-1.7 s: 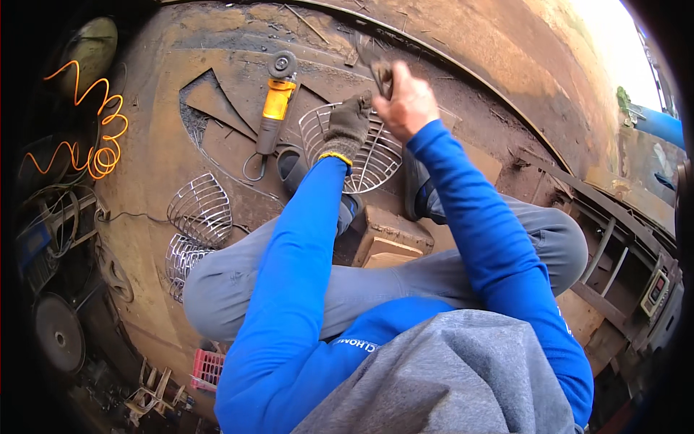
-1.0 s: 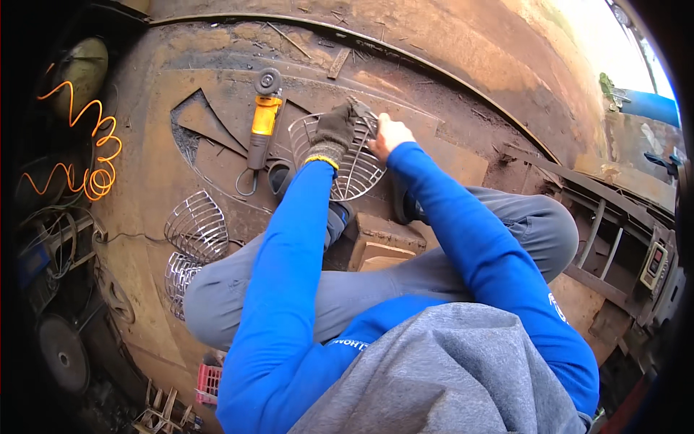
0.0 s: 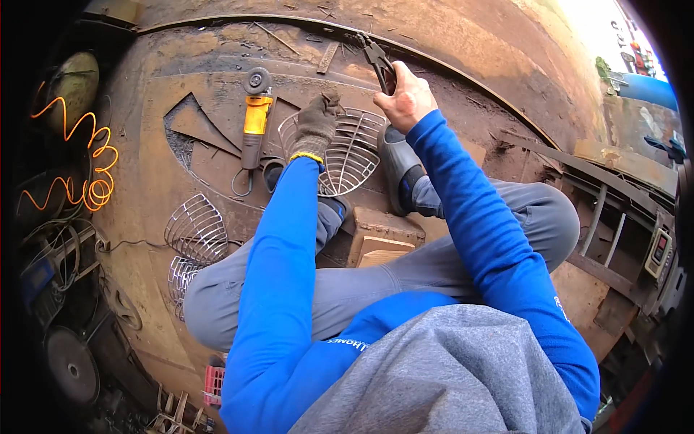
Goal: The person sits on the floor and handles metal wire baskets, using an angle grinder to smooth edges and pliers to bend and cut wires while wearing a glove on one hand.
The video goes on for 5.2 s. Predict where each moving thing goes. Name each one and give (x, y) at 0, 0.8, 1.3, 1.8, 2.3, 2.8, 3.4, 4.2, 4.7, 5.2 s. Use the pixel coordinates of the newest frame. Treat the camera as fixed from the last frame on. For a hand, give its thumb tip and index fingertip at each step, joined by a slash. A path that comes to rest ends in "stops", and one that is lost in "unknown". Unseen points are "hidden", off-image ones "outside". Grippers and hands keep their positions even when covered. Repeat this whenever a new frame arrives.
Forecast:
dark metal pliers: (380, 62) (377, 70) (374, 71) (375, 73) (364, 98) (381, 124) (381, 67) (381, 72) (372, 116) (379, 76)
left hand: (328, 102)/(331, 95) (336, 104)/(346, 96) (338, 106)/(346, 97) (342, 107)/(350, 98) (340, 115)/(349, 107) (345, 116)/(352, 107) (326, 104)/(332, 95) (340, 107)/(347, 98) (342, 111)/(348, 104) (334, 102)/(344, 90)
right hand: (374, 93)/(389, 78) (379, 99)/(389, 85) (377, 100)/(387, 85) (380, 102)/(389, 87) (366, 123)/(376, 106) (370, 139)/(383, 121) (367, 95)/(385, 85) (374, 102)/(387, 87) (367, 133)/(380, 118) (367, 100)/(385, 91)

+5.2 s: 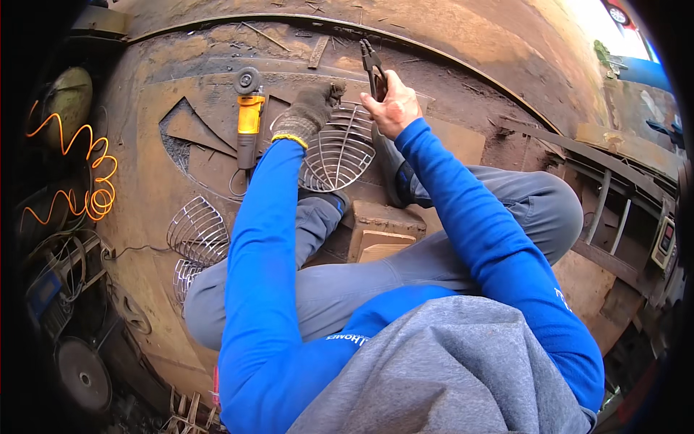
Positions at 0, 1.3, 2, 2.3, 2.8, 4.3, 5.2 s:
dark metal pliers: (373, 68) (388, 81) (375, 91) (370, 95) (364, 125) (350, 125) (307, 135)
thin metal rod: (331, 92) (280, 69) (292, 86) (251, 85) (233, 134) (285, 169) (290, 162)
left hand: (331, 97)/(340, 85) (283, 71)/(281, 64) (294, 87)/(286, 80) (252, 83)/(254, 79) (230, 131)/(231, 130) (282, 170)/(287, 156) (291, 168)/(293, 157)
right hand: (362, 93)/(379, 83) (366, 102)/(381, 99) (359, 113)/(376, 109) (357, 119)/(372, 112) (359, 147)/(368, 142) (346, 146)/(357, 141) (312, 166)/(324, 138)

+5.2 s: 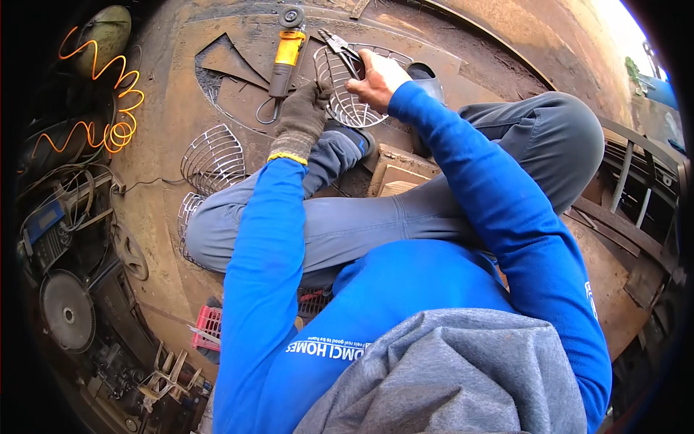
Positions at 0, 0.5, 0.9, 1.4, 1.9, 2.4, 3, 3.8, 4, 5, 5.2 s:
dark metal pliers: (345, 54) (321, 65) (353, 32) (456, 19) (499, 24) (500, 25) (467, 40) (421, 57) (430, 78) (430, 87) (429, 88)
thin metal rod: (322, 90) (320, 95) (307, 84) (257, 83) (256, 47) (342, 64) (390, 87) (401, 91) hidden hidden hidden
left hand: (322, 96)/(325, 86) (325, 98)/(325, 90) (309, 84)/(310, 75) (254, 78)/(251, 74) (258, 42)/(255, 37) (344, 66)/(345, 58) (386, 90)/(393, 85) (395, 98)/(402, 91) (397, 100)/(408, 94) (393, 93)/(407, 87) (395, 94)/(408, 89)
right hand: (346, 82)/(361, 61) (336, 104)/(348, 80) (352, 67)/(370, 46) (436, 36)/(456, 26) (472, 20)/(482, 9) (472, 20)/(482, 12) (455, 52)/(469, 44) (420, 86)/(433, 72) (411, 103)/(429, 100) (409, 106)/(426, 110) (410, 107)/(426, 111)

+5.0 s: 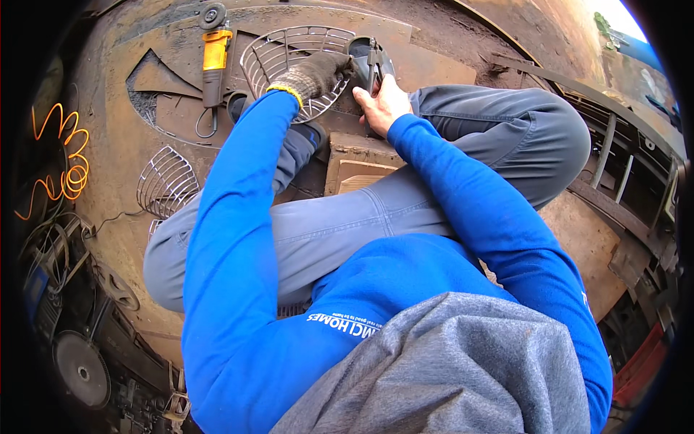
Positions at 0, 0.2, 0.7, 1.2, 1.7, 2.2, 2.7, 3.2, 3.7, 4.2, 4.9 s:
dark metal pliers: (375, 65) (375, 66) (374, 65) (376, 64) (369, 81) (377, 61) (377, 62) (383, 58) (374, 60) (377, 63) (382, 69)

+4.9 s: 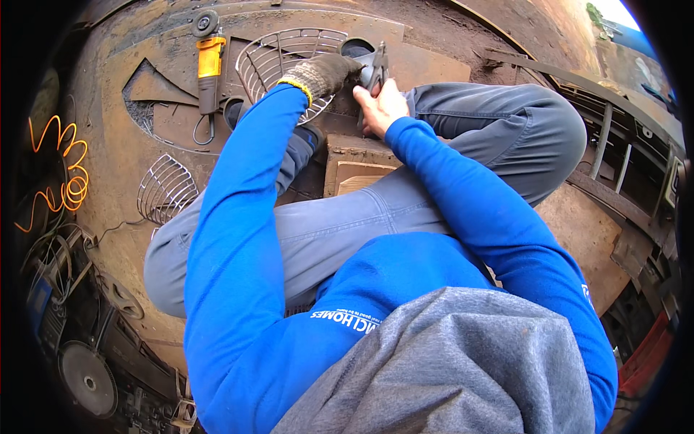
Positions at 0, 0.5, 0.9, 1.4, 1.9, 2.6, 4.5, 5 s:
dark metal pliers: (378, 69) (376, 69) (379, 70) (381, 70) (378, 69) (377, 62) (349, 43) (324, 59)
thin metal rod: hidden hidden (329, 53) (318, 47) (295, 49) (309, 58) (283, 51) (243, 50)
left hand: (343, 79)/(356, 69) (342, 76)/(355, 65) (325, 61)/(337, 52) (324, 54)/(315, 48) (314, 53)/(307, 52) (330, 57)/(322, 53) (306, 45)/(301, 44) (251, 22)/(251, 25)
right hand: (355, 92)/(374, 95) (358, 93)/(373, 94) (362, 90)/(374, 92) (365, 90)/(375, 86) (366, 87)/(371, 86) (365, 79)/(371, 78) (342, 61)/(354, 54) (321, 77)/(334, 71)

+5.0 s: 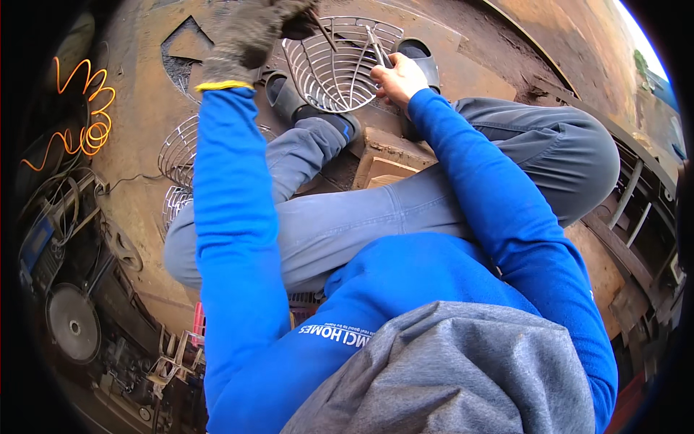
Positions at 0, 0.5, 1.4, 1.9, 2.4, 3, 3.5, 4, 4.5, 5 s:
dark metal pliers: (378, 52) (364, 35) hidden hidden hidden hidden hidden (148, 271) (155, 343) (153, 373)
curved wire basket: (339, 63) (339, 63) (341, 58) (346, 38) (204, 32) (90, 311) (94, 354) (98, 355) (110, 379) (111, 375)
thin metal rod: (321, 29) (252, 121) (267, 78) hidden hidden hidden hidden hidden hidden hidden
left hand: (315, 0)/(313, 3) (254, 106)/(241, 110) (357, 107)/(357, 94) (334, 92)/(338, 88) (147, 92)/(173, 82) (122, 333)/(127, 283) (132, 361)/(129, 318) (121, 341)/(130, 318) (134, 357)/(139, 318) (128, 344)/(139, 320)
right hand: (372, 69)/(385, 65) (349, 55)/(363, 47) unknown

